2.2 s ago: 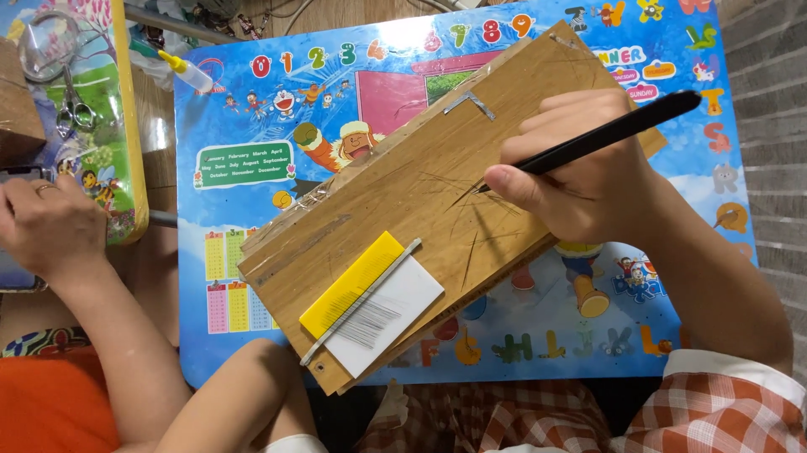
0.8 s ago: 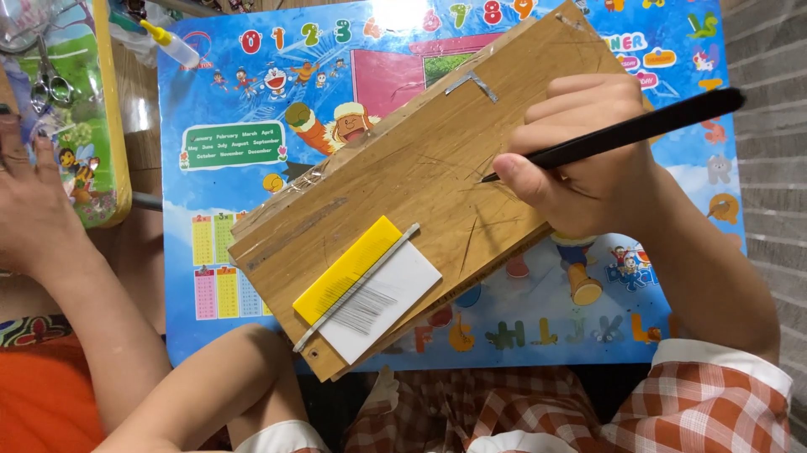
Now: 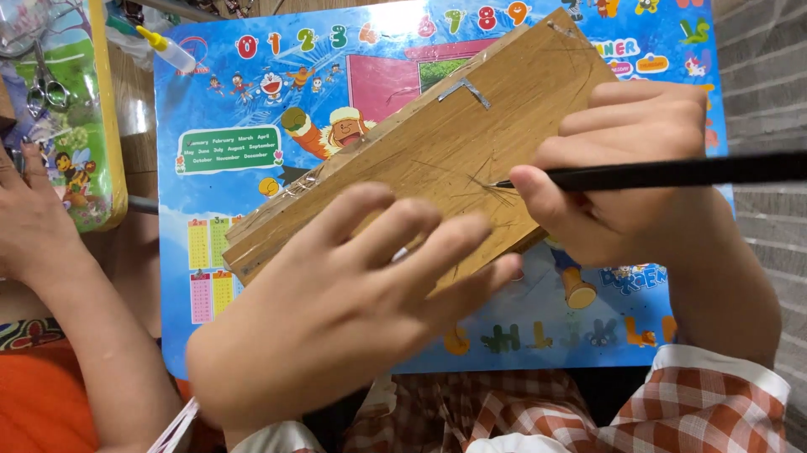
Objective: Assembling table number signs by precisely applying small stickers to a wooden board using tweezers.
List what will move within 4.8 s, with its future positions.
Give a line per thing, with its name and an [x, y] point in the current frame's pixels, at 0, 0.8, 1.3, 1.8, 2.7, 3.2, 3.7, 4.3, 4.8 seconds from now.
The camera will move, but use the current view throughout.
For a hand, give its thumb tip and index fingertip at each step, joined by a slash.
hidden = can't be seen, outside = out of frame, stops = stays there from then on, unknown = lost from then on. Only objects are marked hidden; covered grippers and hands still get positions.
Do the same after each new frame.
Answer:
black tweezers: [656, 174] [630, 182] [654, 161] [686, 164] [684, 157] [649, 166] [634, 167] [632, 293] [575, 243]
left hand: [447, 282]/[510, 259] [447, 202]/[468, 195] [445, 181]/[441, 194] [432, 174]/[439, 189] [522, 398]/[607, 369] [539, 404]/[631, 348] [429, 360]/[513, 333] [317, 289]/[310, 300] [335, 305]/[349, 295]
right hand: [516, 164]/[571, 201] [501, 167]/[575, 203] [508, 167]/[593, 203] [557, 163]/[614, 200] [557, 154]/[601, 197] [557, 162]/[593, 200] [534, 172]/[584, 209] [482, 268]/[550, 301] [457, 243]/[512, 272]

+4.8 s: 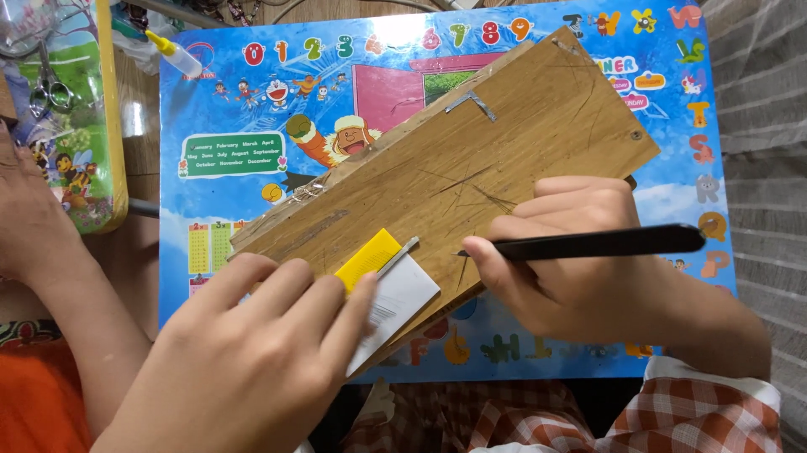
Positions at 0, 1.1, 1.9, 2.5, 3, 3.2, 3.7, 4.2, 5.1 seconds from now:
black tweezers: [583, 245] [570, 246] [571, 219] [574, 226] [567, 232] [564, 226] [567, 231] [584, 245] [538, 223]
left hand: [344, 304]/[358, 294] [418, 280]/[532, 283] [478, 377]/[558, 340] [444, 381]/[500, 349] [359, 328]/[323, 403] [352, 317]/[320, 390] [366, 316]/[335, 374] [376, 314]/[344, 360] [373, 321]/[346, 356]
right hand: [467, 244]/[520, 274] [466, 246]/[525, 280] [471, 233]/[534, 262] [472, 238]/[541, 268] [468, 245]/[537, 277] [467, 254]/[535, 284] [470, 236]/[539, 271] [472, 233]/[539, 275] [450, 246]/[503, 270]

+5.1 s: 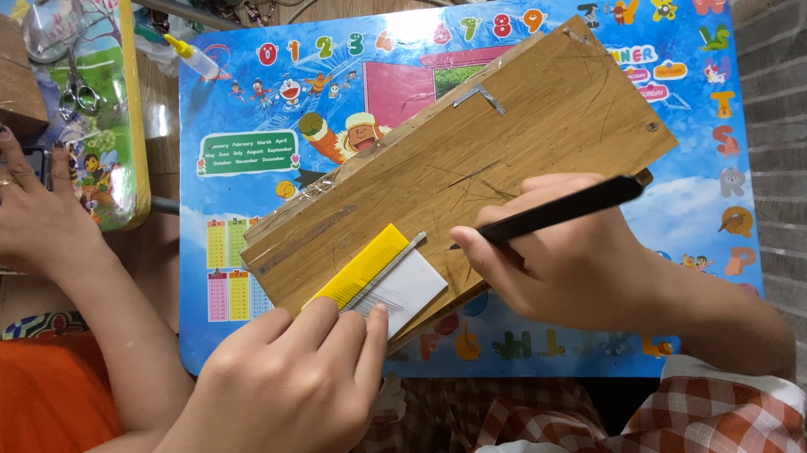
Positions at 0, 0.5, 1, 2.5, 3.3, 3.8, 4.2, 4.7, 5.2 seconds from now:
black tweezers: [546, 215] [521, 258] [493, 244] [490, 245] [497, 251] [490, 263] stops
left hand: [380, 313]/[353, 347] [366, 344]/[331, 383] [360, 345]/[318, 374] [327, 308]/[316, 332] [349, 301]/[339, 318] [333, 304]/[317, 324] [326, 305]/[316, 320] stops
right hand: [456, 239]/[511, 263] [434, 298]/[478, 292] [412, 290]/[461, 286] [412, 286]/[476, 283] [414, 295]/[457, 288] [407, 297]/[461, 290] [408, 297]/[457, 289] [407, 296]/[460, 289] [411, 297]/[469, 291]

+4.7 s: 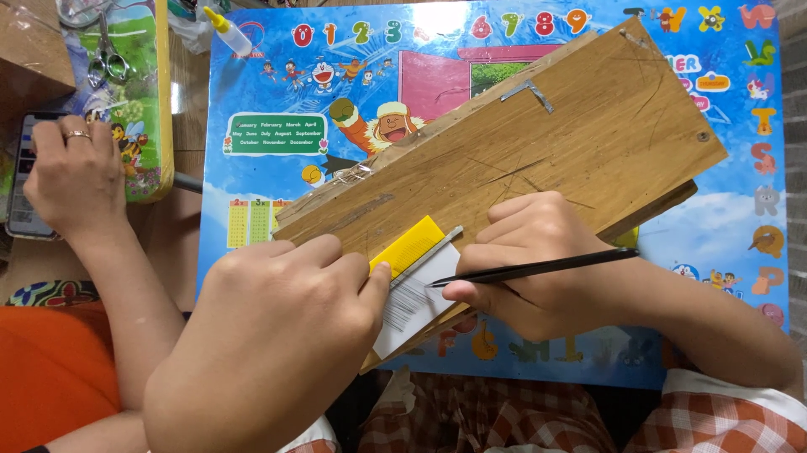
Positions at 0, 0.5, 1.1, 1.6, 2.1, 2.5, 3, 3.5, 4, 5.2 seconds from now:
black tweezers: [532, 268] [538, 269] [555, 266] [565, 265] [608, 282] [649, 262] [670, 215] [691, 203] [698, 327] [680, 324]
left hand: [361, 290]/[348, 307] [359, 294]/[349, 312] [362, 299]/[349, 317] [395, 289]/[381, 327] [481, 317]/[424, 365] [496, 317]/[451, 330] [518, 288]/[480, 282] [528, 261]/[471, 286] [509, 296]/[473, 291] [479, 276]/[472, 274]
right hand: [449, 291]/[499, 288] [454, 292]/[509, 291] [464, 295]/[503, 293] [472, 292]/[527, 290] [484, 296]/[524, 313] [520, 268]/[536, 321] [550, 226]/[555, 301] [567, 204]/[577, 293] [600, 300]/[576, 284] [582, 326]/[556, 286]

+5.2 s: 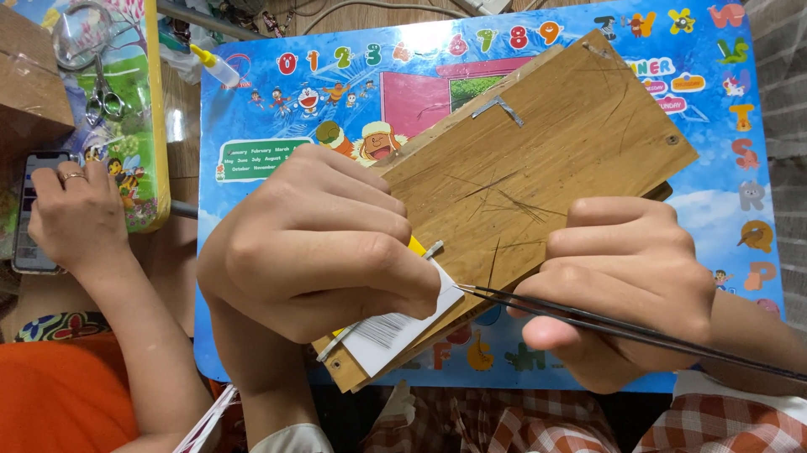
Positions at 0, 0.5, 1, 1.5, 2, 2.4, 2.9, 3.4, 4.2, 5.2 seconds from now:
black tweezers: [633, 332] [638, 321] [617, 320] [624, 331] [621, 325] [617, 312] [508, 246] [431, 229] [415, 226] [413, 224]
left hand: [423, 298]/[429, 293] [398, 278]/[397, 271] [413, 297]/[407, 296] [433, 299]/[426, 296] [429, 304]/[420, 298] [421, 282]/[403, 288] [345, 330]/[324, 345] [346, 354]/[322, 376] [321, 323]/[313, 350] [342, 312]/[327, 336]
right hand: [536, 339]/[522, 298] [541, 320]/[548, 318] [514, 347]/[516, 317] [499, 342]/[495, 305] [504, 333]/[499, 305] [509, 316]/[517, 310] [434, 283]/[485, 303] [388, 280]/[472, 294] [384, 278]/[473, 287] [386, 277]/[472, 286]

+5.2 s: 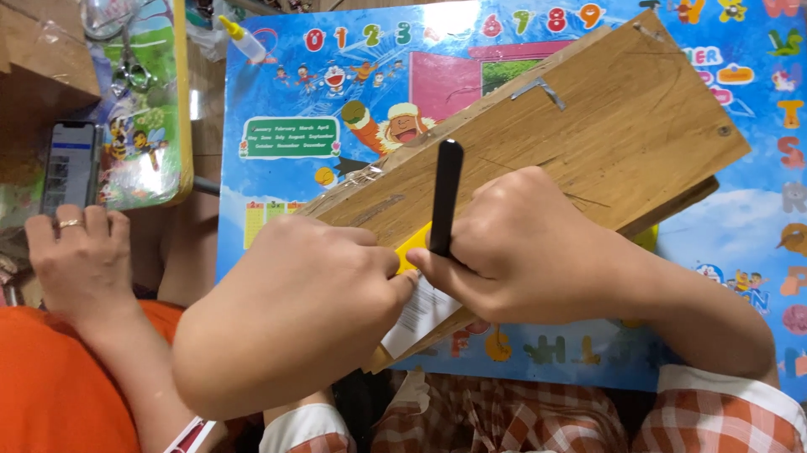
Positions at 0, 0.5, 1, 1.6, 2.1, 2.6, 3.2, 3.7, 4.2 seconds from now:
black tweezers: [444, 206] [634, 205] hidden hidden hidden [718, 159] [696, 241] [700, 236] [731, 227]
left hand: [364, 293]/[349, 316] [372, 294]/[366, 319] [369, 295]/[362, 320] [371, 290]/[364, 321] [367, 294]/[362, 329] [95, 263]/[114, 289] [523, 229]/[464, 273] [514, 223]/[451, 285] [563, 242]/[464, 284]
right hand: [413, 259]/[502, 273] [541, 216]/[572, 246] [51, 227]/[55, 240] [42, 249]/[28, 264] [52, 270]/[38, 282] [622, 175]/[648, 225] [535, 276]/[603, 270] [524, 256]/[575, 253] [558, 264]/[573, 254]

